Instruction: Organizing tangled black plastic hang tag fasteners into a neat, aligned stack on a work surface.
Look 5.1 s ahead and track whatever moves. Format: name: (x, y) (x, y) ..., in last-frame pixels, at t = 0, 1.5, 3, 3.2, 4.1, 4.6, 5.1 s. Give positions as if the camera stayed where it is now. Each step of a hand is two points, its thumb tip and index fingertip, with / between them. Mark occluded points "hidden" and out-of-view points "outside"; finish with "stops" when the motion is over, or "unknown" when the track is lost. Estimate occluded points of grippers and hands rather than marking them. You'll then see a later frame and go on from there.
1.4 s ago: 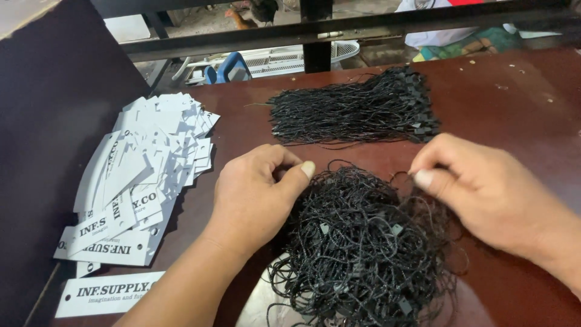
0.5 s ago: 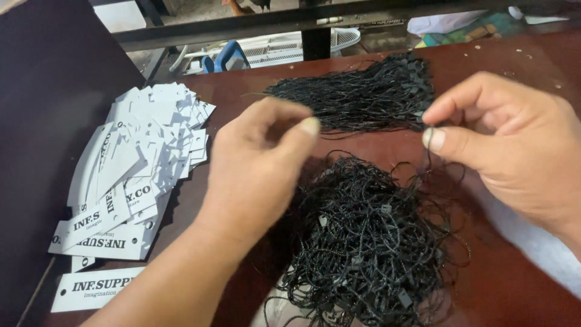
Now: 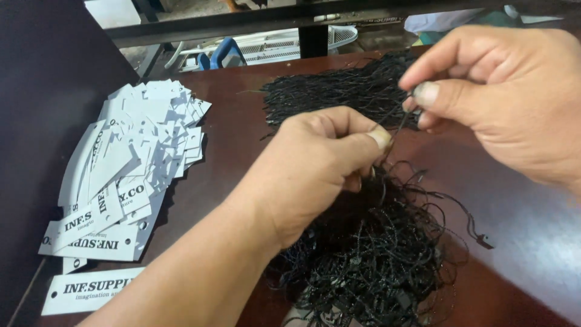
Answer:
black hang tag string fastener: (396, 134) (414, 85) (348, 106) hidden hidden hidden hidden
black hang tag string fastener: (447, 198) (447, 198) (447, 198) (447, 198) (447, 198) (442, 211) (420, 161)
tangled pile of black fasteners: (365, 250) (365, 250) (365, 250) (365, 250) (362, 234) (358, 225) (348, 223)
left hand: (386, 140)/(378, 152) (365, 125)/(367, 142) (257, 107)/(266, 104) (315, 134)/(322, 142) (368, 275)/(348, 179) (347, 214)/(315, 139) (420, 186)/(374, 96)
right hand: (411, 92)/(405, 82) (459, 45)/(461, 33) (474, 78)/(477, 56) (491, 88)/(524, 26) (461, 206)/(446, 189) (466, 220)/(466, 225) (427, 134)/(420, 116)

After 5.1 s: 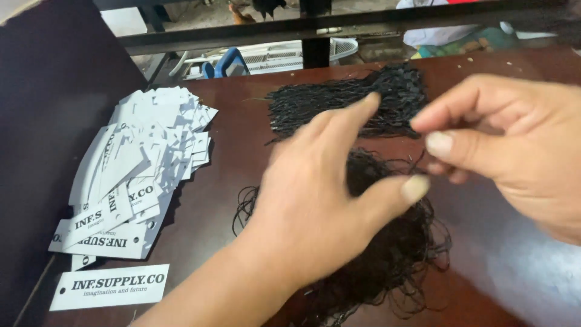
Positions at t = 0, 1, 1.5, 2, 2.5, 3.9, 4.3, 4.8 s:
black hang tag string fastener: (416, 165) (365, 147) (352, 136) (347, 106) (347, 105) hidden hidden hidden
left hand: (416, 187)/(374, 106) (279, 129)/(274, 149) (274, 118)/(260, 143) (269, 112)/(268, 122) (272, 116)/(274, 125) (297, 190)/(290, 189) (288, 196)/(295, 189) (292, 193)/(298, 183)
right hand: (424, 142)/(417, 126) (456, 158)/(441, 155) (429, 147)/(438, 164) (425, 100)/(427, 100) (419, 97)/(416, 99) (412, 188)/(404, 182) (426, 167)/(417, 163) (399, 191)/(382, 184)

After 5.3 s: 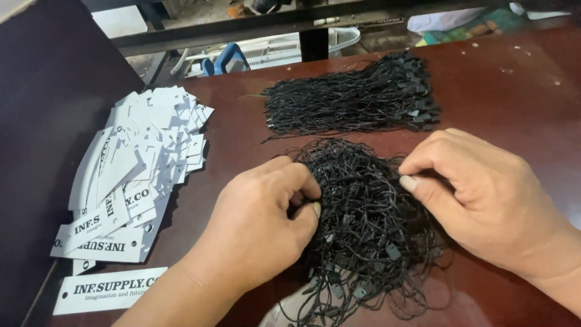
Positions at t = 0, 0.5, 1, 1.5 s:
black hang tag string fastener: (392, 174) (406, 170) (422, 165) (433, 156)
tangled pile of black fasteners: (356, 223) (349, 224) (346, 227) (344, 227)
left hand: (310, 207)/(310, 205) (399, 193)/(398, 184) (374, 202)/(376, 189) (432, 159)/(430, 165)
right hand: (413, 173)/(409, 177) (419, 171)/(425, 161) (440, 141)/(447, 142) (446, 143)/(442, 138)

